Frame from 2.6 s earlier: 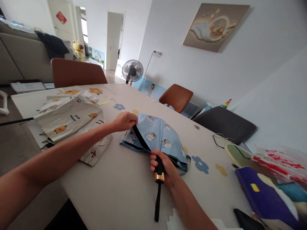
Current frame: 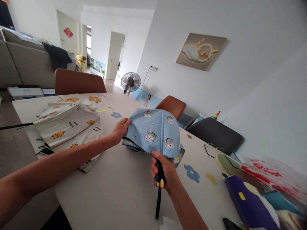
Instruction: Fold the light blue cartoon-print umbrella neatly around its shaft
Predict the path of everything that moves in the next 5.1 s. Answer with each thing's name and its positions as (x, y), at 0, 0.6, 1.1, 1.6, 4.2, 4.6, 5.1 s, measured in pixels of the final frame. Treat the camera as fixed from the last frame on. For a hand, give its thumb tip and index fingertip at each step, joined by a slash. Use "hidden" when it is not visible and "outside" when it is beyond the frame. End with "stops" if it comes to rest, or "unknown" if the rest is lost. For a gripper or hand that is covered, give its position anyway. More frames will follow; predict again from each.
light blue cartoon-print umbrella: (157, 137) (155, 136) (152, 139) (151, 139) (165, 145) (164, 147) (160, 147)
left hand: (132, 120)/(130, 125) (132, 121)/(127, 127) (132, 120)/(131, 124) (134, 119)/(134, 120) (182, 159)/(186, 160) (155, 123)/(163, 120) (131, 138)/(136, 130)
right hand: (153, 151)/(155, 161) (158, 146)/(158, 161) (160, 144)/(162, 158) (158, 144)/(160, 156) (154, 152)/(149, 153) (151, 154)/(152, 159) (156, 150)/(153, 158)

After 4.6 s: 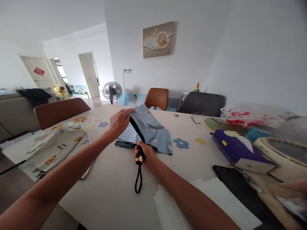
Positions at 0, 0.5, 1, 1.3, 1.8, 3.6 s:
left hand: (127, 115)/(134, 110) (117, 137)/(121, 128) (119, 132)/(123, 132) (119, 129)/(126, 132) (131, 142)/(136, 137) (127, 144)/(128, 146)
right hand: (136, 142)/(138, 146) (139, 136)/(139, 144) (138, 138)/(139, 143) (138, 138)/(138, 143) (139, 136)/(141, 139) (134, 142)/(135, 147)

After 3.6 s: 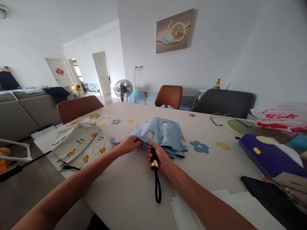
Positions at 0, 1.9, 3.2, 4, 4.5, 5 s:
light blue cartoon-print umbrella: (158, 135) (144, 136) (147, 142) (143, 139) (145, 140) (141, 139)
left hand: (140, 144)/(141, 146) (138, 116)/(136, 116) (155, 124)/(155, 120) (119, 119)/(120, 119) (133, 134)/(141, 133) (121, 141)/(122, 146)
right hand: (148, 142)/(149, 148) (134, 153)/(130, 163) (135, 155)/(139, 158) (135, 154)/(139, 157) (134, 155)/(139, 158) (147, 140)/(139, 154)

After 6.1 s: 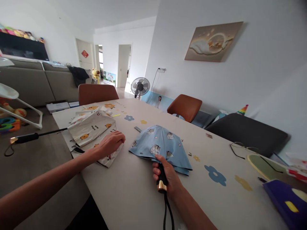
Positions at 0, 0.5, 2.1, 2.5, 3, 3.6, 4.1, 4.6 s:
light blue cartoon-print umbrella: (161, 146) (161, 150) (158, 150) (155, 144) (156, 143) (156, 148) (153, 149) (155, 154)
left hand: (121, 140)/(124, 144) (165, 145)/(161, 134) (159, 137)/(157, 135) (155, 129)/(153, 128) (153, 127)/(153, 126) (154, 130)/(157, 133) (146, 123)/(151, 128) (147, 132)/(149, 130)
right hand: (156, 154)/(158, 160) (150, 160)/(153, 169) (146, 170)/(149, 176) (145, 162)/(142, 167) (152, 161)/(142, 155) (143, 167)/(141, 166) (139, 171)/(137, 173) (140, 165)/(142, 174)

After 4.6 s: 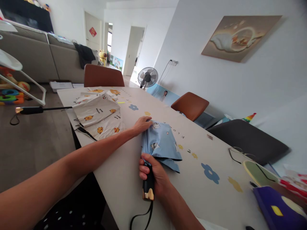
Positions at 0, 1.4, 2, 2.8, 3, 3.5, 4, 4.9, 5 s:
light blue cartoon-print umbrella: (157, 144) (151, 141) (153, 141) (151, 141) (151, 141) (154, 141) (160, 142) (156, 138) (156, 137)
left hand: (152, 123)/(154, 121) (150, 116)/(155, 107) (134, 130)/(145, 134) (117, 131)/(125, 130) (113, 134)/(122, 135) (130, 137)/(135, 131) (162, 136)/(156, 120) (159, 118)/(158, 115) (159, 117)/(158, 113)
right hand: (142, 152)/(143, 160) (142, 151)/(143, 157) (143, 151)/(143, 157) (146, 148)/(145, 155) (144, 151)/(146, 156) (145, 152)/(147, 158) (144, 154)/(145, 162) (142, 154)/(139, 151) (142, 154)/(139, 150)

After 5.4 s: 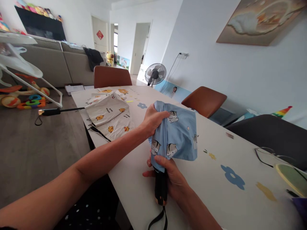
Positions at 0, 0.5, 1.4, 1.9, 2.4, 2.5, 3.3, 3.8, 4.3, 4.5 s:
light blue cartoon-print umbrella: (169, 135) (169, 137) (170, 147) (172, 149) (170, 144) (167, 143) (166, 143) (163, 142) (161, 142) (161, 141)
left hand: (171, 113)/(169, 109) (169, 116)/(165, 113) (174, 132)/(185, 135) (188, 136)/(192, 142) (149, 114)/(155, 116) (137, 119)/(141, 122) (155, 158)/(167, 162) (154, 156)/(160, 158) (151, 157)/(160, 156) (149, 156)/(157, 157)
right hand: (155, 156)/(153, 154) (153, 153)/(151, 156) (155, 152)/(153, 156) (154, 153)/(154, 158) (152, 157)/(152, 162) (151, 158)/(152, 163) (150, 160)/(151, 163) (153, 155)/(152, 159) (153, 162)/(151, 157) (152, 163)/(151, 158)

